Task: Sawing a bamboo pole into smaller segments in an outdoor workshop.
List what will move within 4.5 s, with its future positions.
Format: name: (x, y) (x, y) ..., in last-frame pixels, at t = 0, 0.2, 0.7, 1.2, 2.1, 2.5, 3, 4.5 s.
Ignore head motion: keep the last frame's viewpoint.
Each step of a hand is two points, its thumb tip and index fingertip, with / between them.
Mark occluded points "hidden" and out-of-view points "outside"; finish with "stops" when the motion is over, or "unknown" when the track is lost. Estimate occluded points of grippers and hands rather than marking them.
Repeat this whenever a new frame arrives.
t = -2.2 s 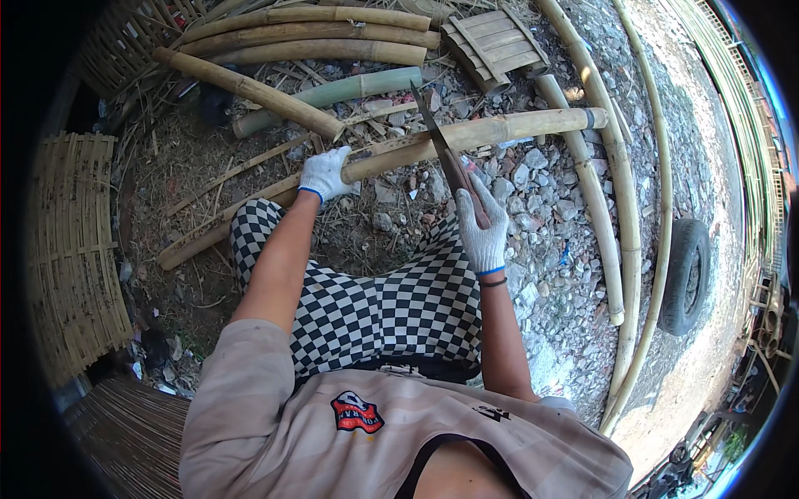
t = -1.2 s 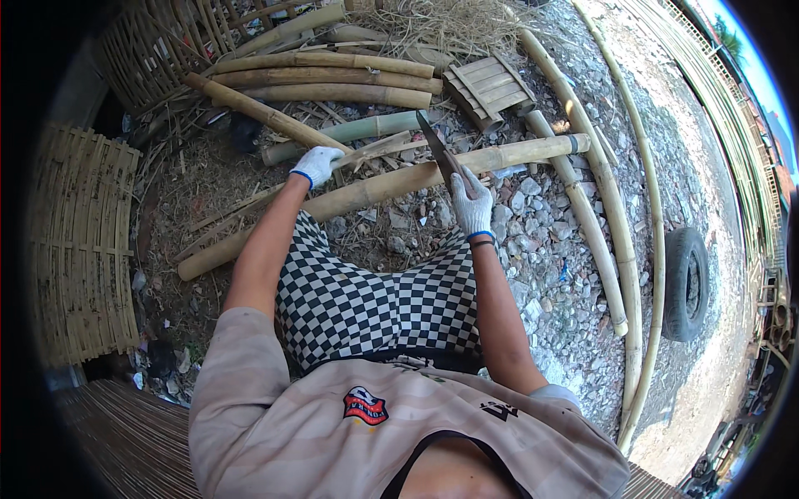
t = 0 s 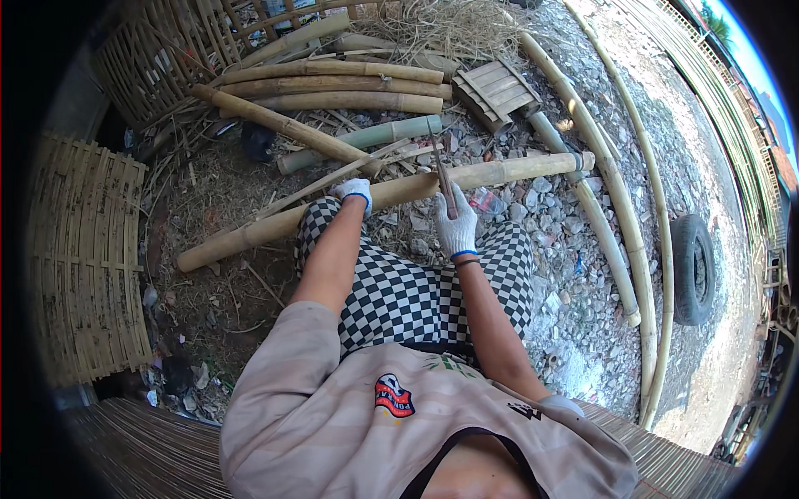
hand saw with wooden handle: (442, 175) (449, 177) (448, 177) (438, 179) (433, 188) (449, 216) (450, 219) (451, 230)
left hand: (363, 216)/(360, 187) (370, 222)/(369, 197) (413, 217)/(403, 181) (407, 213)/(407, 191) (417, 215)/(410, 192) stops
right hand: (439, 194)/(451, 182) (444, 199)/(459, 195) (446, 200)/(455, 199) (445, 210)/(454, 208) (439, 219)/(449, 217) (452, 253)/(461, 258) (454, 258)/(466, 262) (451, 260)/(455, 268)

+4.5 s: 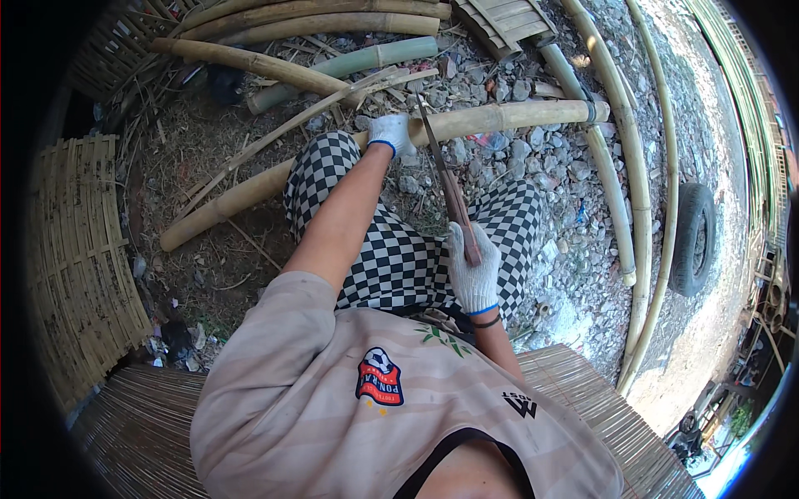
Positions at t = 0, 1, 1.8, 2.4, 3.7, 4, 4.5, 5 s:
hand saw with wooden handle: (447, 182) (440, 165) (439, 164) (446, 188) (442, 178) (438, 118) (436, 125) (429, 138)
right hand: (446, 218)/(450, 225) (448, 204)/(449, 209) (444, 207)/(448, 216) (442, 232)/(446, 232) (443, 218)/(446, 218) (434, 155)/(438, 164) (432, 162)/(436, 170) (431, 177)/(436, 183)

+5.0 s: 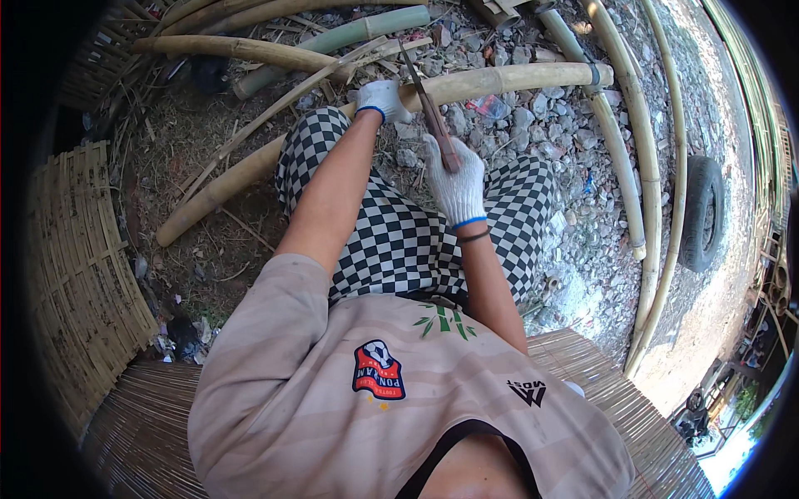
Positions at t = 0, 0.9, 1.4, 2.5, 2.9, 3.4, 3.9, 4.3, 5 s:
hand saw with wooden handle: (427, 106) (431, 101) (435, 129) (440, 128) (444, 149) (440, 129) (436, 108) (445, 142) (436, 125)
right hand: (430, 149)/(436, 155) (430, 142)/(437, 150) (438, 172)/(446, 178) (436, 166)/(442, 173) (447, 184)/(451, 185) (441, 167)/(446, 172) (440, 147)/(445, 154) (444, 178)/(449, 183) (443, 165)/(448, 168)

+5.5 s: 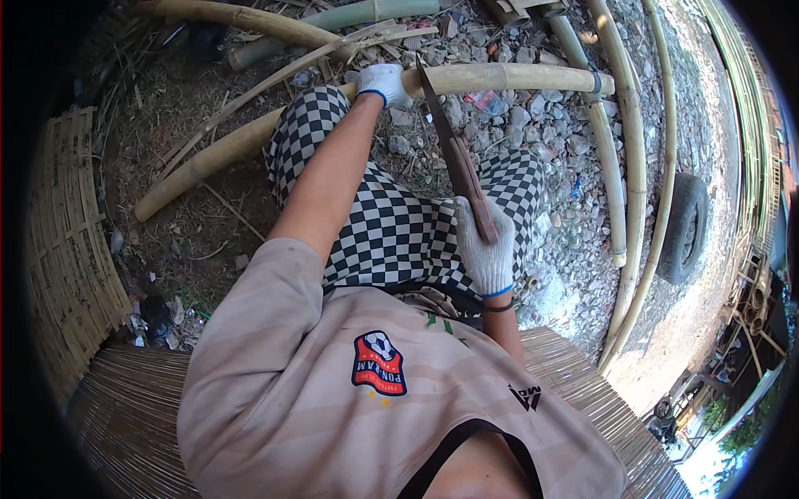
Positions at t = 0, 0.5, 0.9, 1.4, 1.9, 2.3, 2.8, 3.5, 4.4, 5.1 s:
hand saw with wooden handle: (452, 148) (450, 149) (452, 153) (450, 148) (448, 126) (451, 144) (445, 112) (453, 151) (451, 153) (444, 93)
long thick bamboo pole with dark band: (373, 86) (374, 86) (372, 84) (371, 85) (377, 85) (375, 86) (382, 84) (372, 88) (376, 86) (390, 86)
right hand: (454, 191)/(458, 188) (451, 191)/(455, 191) (456, 191)/(458, 194) (458, 185)/(456, 195) (451, 159)/(451, 171) (453, 177)/(454, 186) (444, 148)/(447, 160) (453, 183)/(457, 192) (453, 187)/(452, 200) (439, 122)/(441, 141)

